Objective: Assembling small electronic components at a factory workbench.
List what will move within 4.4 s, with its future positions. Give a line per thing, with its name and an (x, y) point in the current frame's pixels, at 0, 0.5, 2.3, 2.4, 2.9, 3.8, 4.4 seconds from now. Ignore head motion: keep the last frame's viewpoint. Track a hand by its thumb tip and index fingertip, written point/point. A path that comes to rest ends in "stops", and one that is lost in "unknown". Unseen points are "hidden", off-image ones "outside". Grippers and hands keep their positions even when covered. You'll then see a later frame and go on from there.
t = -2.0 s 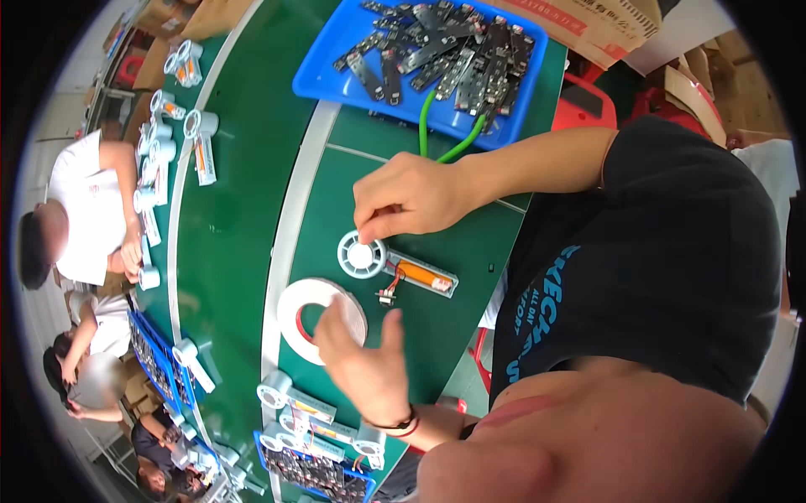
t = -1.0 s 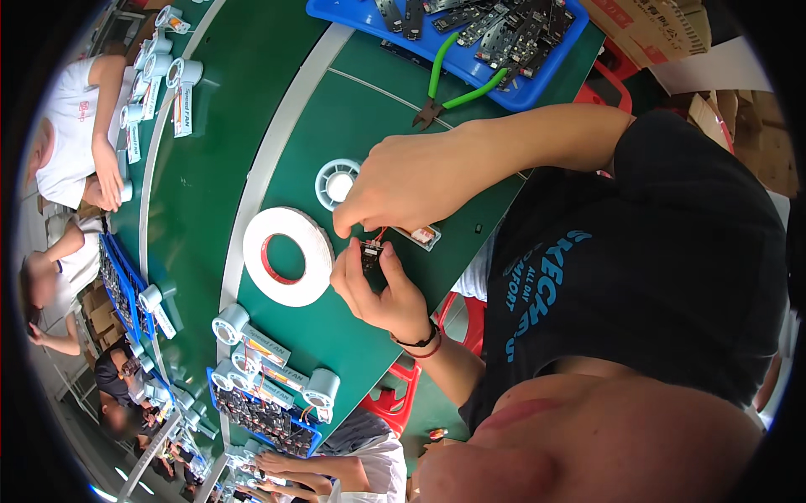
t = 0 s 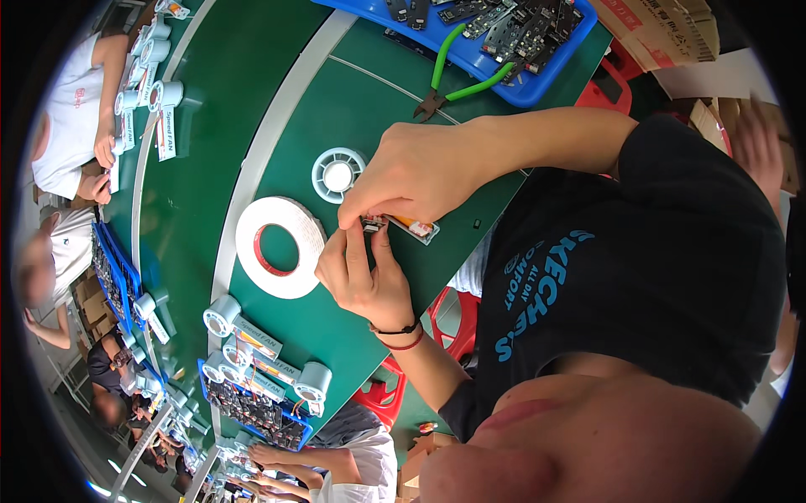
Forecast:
light blue handheld fan housing: (373, 196) (379, 180) (365, 144) (368, 139) (361, 139) (384, 138) (383, 126)
black circuit board: (371, 226) (375, 211) (373, 176) (373, 174) (368, 172) (413, 153) (407, 135)
left hand: (378, 230)/(352, 217) (376, 221)/(354, 203) (380, 169)/(369, 170) (380, 169)/(369, 169) (375, 167)/(363, 167) (391, 164)/(367, 167) (388, 148)/(382, 158)
right hand: (377, 213)/(353, 225) (379, 203)/(354, 204) (399, 158)/(383, 146) (402, 160)/(387, 146) (396, 163)/(378, 148) (408, 139)/(411, 128) (420, 144)/(424, 133)

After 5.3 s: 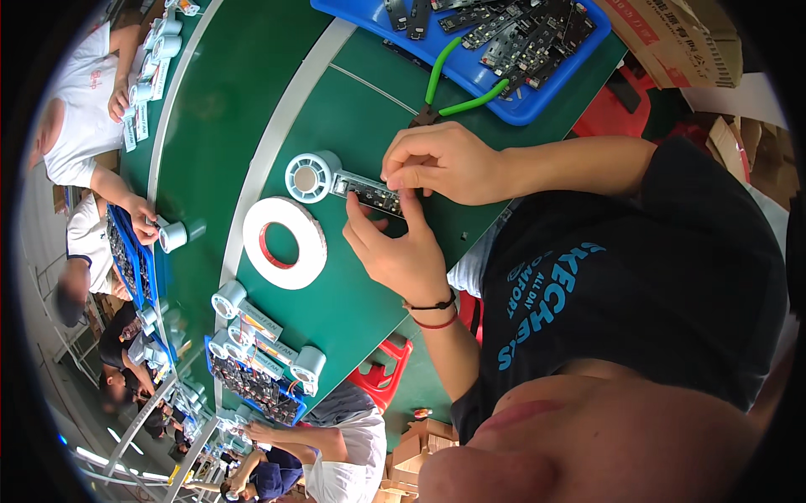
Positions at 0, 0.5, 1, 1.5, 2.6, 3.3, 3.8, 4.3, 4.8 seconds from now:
light blue handheld fan housing: (345, 186) (269, 105) (207, 96) (160, 241) stops
black circuit board: (374, 197) (274, 127) (207, 117) (149, 366) stops
white tape roll: (285, 243) (285, 243) (285, 243) (285, 243) (285, 243) (285, 243) (265, 258) (249, 243) (216, 243)
light blue handheld fan housing: (246, 311) (246, 311) (246, 311) (242, 311) (315, 145) (322, 147) (328, 149) stops
left hand: (393, 194)/(358, 198) (293, 133)/(271, 126) (210, 127)/(187, 126) (269, 314)/(249, 321) (354, 158)/(321, 146) (372, 162)/(343, 153) (298, 224)/(267, 228) (309, 216)/(281, 221) (290, 193)/(260, 175)
right hand: (396, 184)/(403, 179) (392, 191)/(405, 183) (387, 188)/(394, 178) (396, 219)/(388, 209) (412, 211)/(402, 196) (401, 22)/(397, 15) (380, 26)/(389, 14) (319, 210)/(297, 201) (302, 196)/(276, 190)

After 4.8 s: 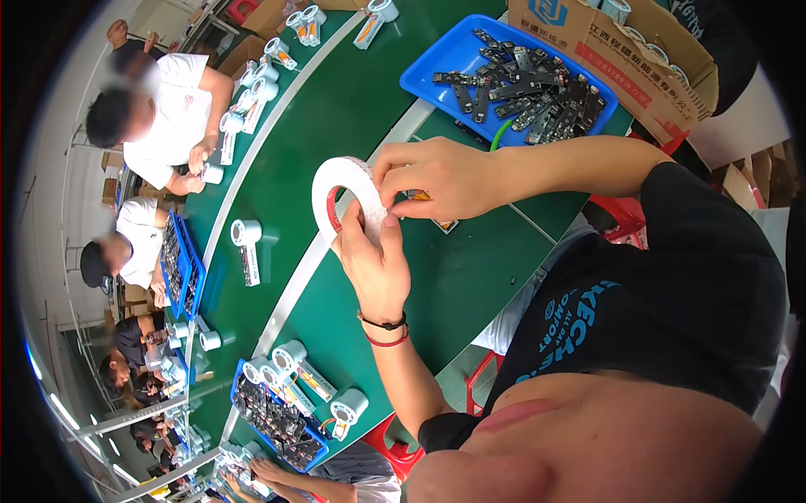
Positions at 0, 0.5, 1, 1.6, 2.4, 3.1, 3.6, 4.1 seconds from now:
white tape roll: (349, 204) (363, 206) (330, 216) (352, 209) (352, 211) (351, 221) (355, 217) hidden
light blue handheld fan housing: (375, 21) (375, 21) (375, 21) (341, 61) (327, 82) (316, 103) (306, 107) (293, 122)
left hand: (387, 215)/(359, 201) (398, 223)/(368, 207) (346, 229)/(335, 218) (387, 207)/(360, 201) (389, 211)/(362, 205) stops
right hand: (401, 214)/(385, 201) (404, 221)/(403, 207) (326, 179)/(331, 167) (324, 65)/(321, 58) (319, 89)/(322, 71) (312, 114)/(314, 93) (303, 125)/(311, 103) (293, 144)/(295, 120)

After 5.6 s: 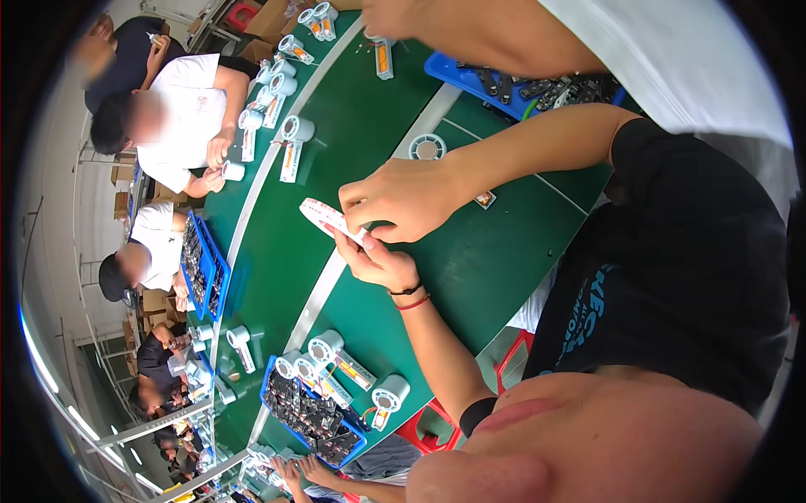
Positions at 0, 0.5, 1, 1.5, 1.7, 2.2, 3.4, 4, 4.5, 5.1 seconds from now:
white tape roll: (336, 224) (341, 218) (352, 205) (363, 211) (359, 210) (361, 210) (362, 210) (363, 211) (364, 212) (368, 215)
light blue handheld fan housing: (382, 50) (382, 50) (382, 50) (382, 50) (382, 50) (331, 127) (314, 152) (305, 166) (301, 175) (294, 192)
left hand: (359, 235)/(337, 218) (366, 233)/(344, 212) (368, 236)/(356, 207) (389, 215)/(362, 205) (388, 214)/(362, 204) (392, 211)/(365, 201) (394, 209)/(366, 202) (396, 210)/(368, 202) (398, 209)/(370, 202) (400, 203)/(374, 198)
right hand: (377, 237)/(363, 231) (379, 231)/(375, 224) (379, 236)/(379, 235) (328, 101)/(314, 91) (331, 102)/(315, 96) (337, 120)/(323, 113) (327, 159)/(317, 155) (318, 176)/(309, 173) (305, 186)/(295, 180) (301, 200)/(305, 195)

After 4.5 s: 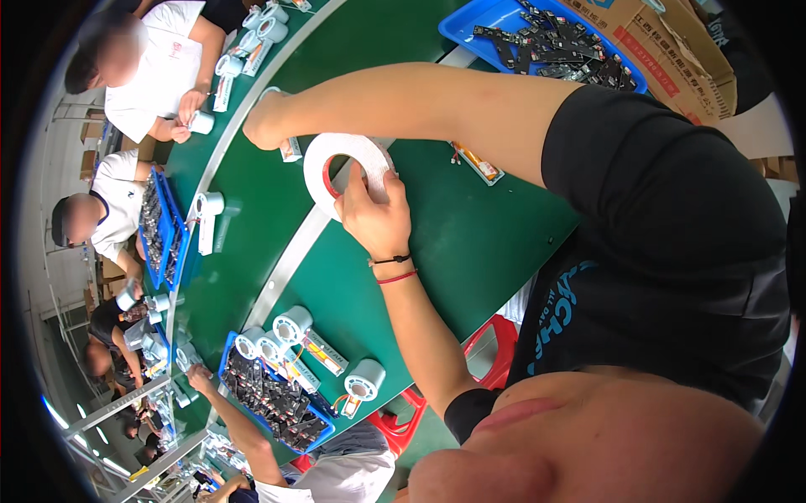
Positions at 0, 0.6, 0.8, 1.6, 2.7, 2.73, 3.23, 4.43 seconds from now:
white tape roll: (349, 176) (351, 182) (348, 189) (376, 162) (379, 158) (379, 159) (387, 150) (366, 168)
light blue handheld fan housing: (282, 127) (270, 148) (265, 158) (241, 252) stops
left hand: (387, 177)/(357, 166) (390, 170)/(360, 162) (387, 171)/(357, 165) (416, 164)/(371, 149) (411, 169)/(372, 149) (411, 167)/(372, 147) (410, 173)/(373, 149) (403, 169)/(365, 161)
right hand: (280, 143)/(270, 136) (274, 159)/(279, 154) (268, 165)/(270, 163) (411, 155)/(397, 146) (424, 166)/(417, 153) (425, 169)/(418, 156) (429, 179)/(430, 168) (456, 131)/(462, 125)

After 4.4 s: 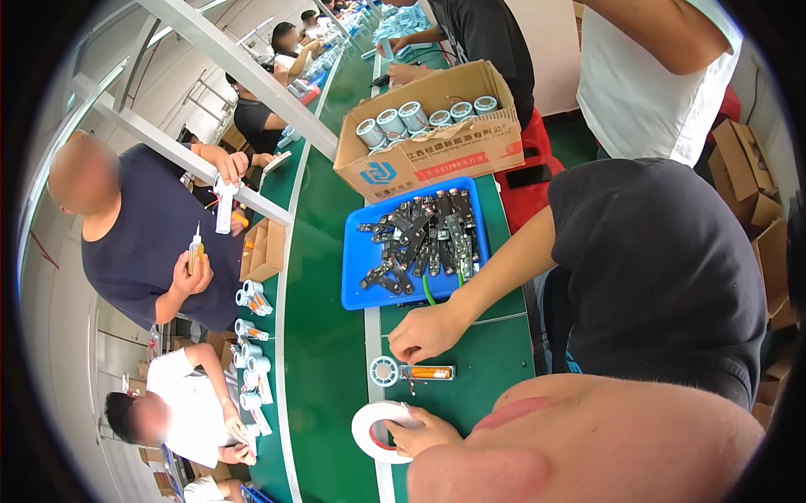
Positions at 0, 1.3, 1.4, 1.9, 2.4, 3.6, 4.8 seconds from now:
white tape roll: (388, 431) (398, 422) (398, 424) (400, 424) (405, 437) stops
black circuit board: (377, 273) (377, 273) (377, 273) (377, 273) (377, 273) (377, 273) (429, 424)
left hand: (410, 412)/(387, 424) (432, 403)/(399, 412) (432, 404)/(399, 414) (431, 405)/(402, 413) (426, 413)/(404, 417) (449, 393)/(427, 391) (427, 417)/(413, 414)
right hand: (413, 368)/(412, 361) (437, 395)/(420, 395) (436, 400)/(419, 402) (442, 399)/(434, 400) (418, 380)/(420, 369) (422, 374)/(413, 371) (448, 414)/(439, 409)

